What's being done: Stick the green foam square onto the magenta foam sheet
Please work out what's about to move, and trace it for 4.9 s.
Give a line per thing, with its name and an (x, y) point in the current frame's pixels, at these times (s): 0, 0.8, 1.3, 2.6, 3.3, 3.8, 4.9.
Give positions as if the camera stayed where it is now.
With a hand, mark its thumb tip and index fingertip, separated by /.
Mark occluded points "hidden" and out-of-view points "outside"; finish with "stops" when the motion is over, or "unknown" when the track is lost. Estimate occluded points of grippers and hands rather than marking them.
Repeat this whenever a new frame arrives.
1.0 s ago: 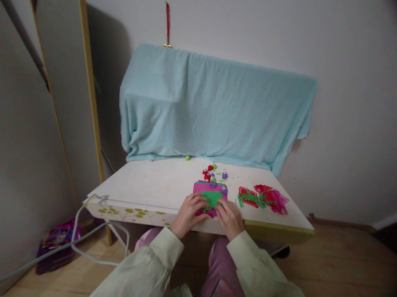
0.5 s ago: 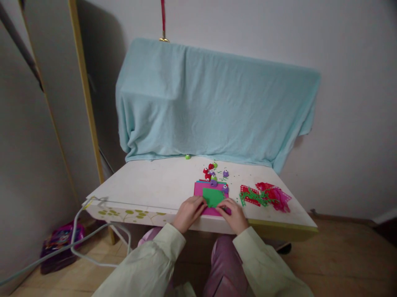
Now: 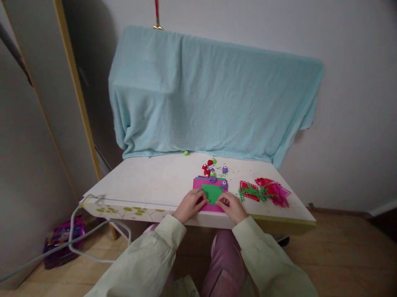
left hand: (209, 201)/(206, 202) (206, 202)/(210, 199) (202, 197)/(208, 197) (209, 203)/(209, 198) (210, 204)/(218, 197) (205, 214)/(215, 206) (192, 211)/(205, 204)
right hand: (217, 201)/(219, 203) (218, 201)/(219, 203) (218, 202)/(219, 203) (223, 209)/(216, 203) (231, 209)/(225, 208) (230, 210)/(225, 210) (229, 216)/(221, 208)

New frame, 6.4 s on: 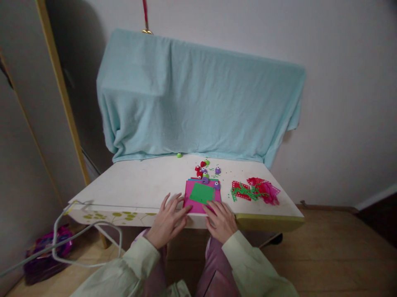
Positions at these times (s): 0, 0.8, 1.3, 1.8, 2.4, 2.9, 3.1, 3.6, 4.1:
green perforated edge strip: hidden hidden hidden hidden hidden (204, 205) (211, 211) (236, 203) (244, 192)
left hand: (185, 217)/(193, 207) (190, 191)/(193, 191) (189, 192)/(192, 190) (188, 196)/(192, 190) (188, 197)/(192, 191) (191, 198)/(191, 192) (191, 198)/(191, 192) (191, 198)/(192, 192) (206, 204)/(206, 203)
right hand: (209, 217)/(203, 206) (216, 206)/(212, 204) (192, 201)/(194, 198) (191, 198)/(190, 198) (192, 202)/(193, 202) (201, 205)/(201, 209) (211, 209)/(211, 213) (242, 209)/(241, 213) (251, 190)/(253, 179)

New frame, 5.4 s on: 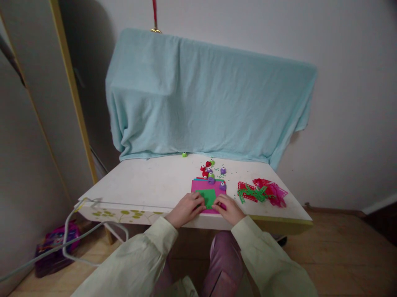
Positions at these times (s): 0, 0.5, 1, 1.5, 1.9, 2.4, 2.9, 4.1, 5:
left hand: (206, 207)/(204, 208) (206, 208)/(204, 209) (206, 208)/(203, 206) (206, 209)/(201, 209) (206, 210)/(202, 209) (205, 209)/(203, 204) (203, 211)/(200, 202) (188, 214)/(201, 208) (196, 201)/(198, 194)
right hand: (213, 205)/(215, 208) (212, 207)/(215, 207) (213, 207)/(215, 207) (212, 207)/(215, 207) (211, 207)/(215, 207) (214, 214)/(208, 210) (225, 216)/(216, 209) (221, 221)/(211, 206) (199, 208)/(199, 202)

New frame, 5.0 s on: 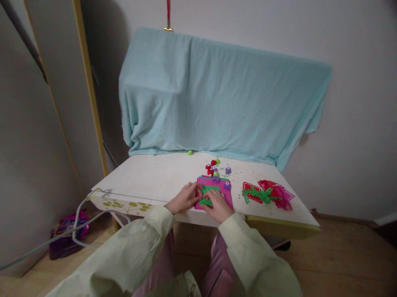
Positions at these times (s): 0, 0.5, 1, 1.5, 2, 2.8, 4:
green perforated edge strip: hidden hidden hidden hidden hidden (204, 202) (225, 212)
right hand: (203, 204)/(204, 199) (200, 205)/(200, 204) (200, 204)/(200, 203) (201, 204)/(202, 203) (201, 205)/(200, 204) (207, 211)/(205, 201) (228, 214)/(228, 217)

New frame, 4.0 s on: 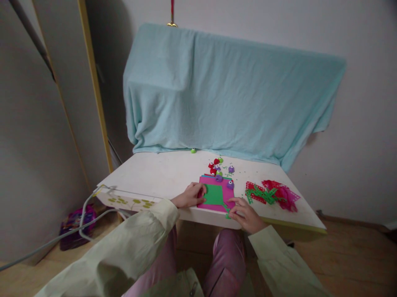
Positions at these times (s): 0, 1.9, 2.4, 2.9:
green foam square: (213, 195) (223, 197) (222, 208) (222, 190)
left hand: (205, 201)/(205, 195) (210, 203)/(211, 197) (209, 207)/(209, 206) (204, 200)/(206, 194)

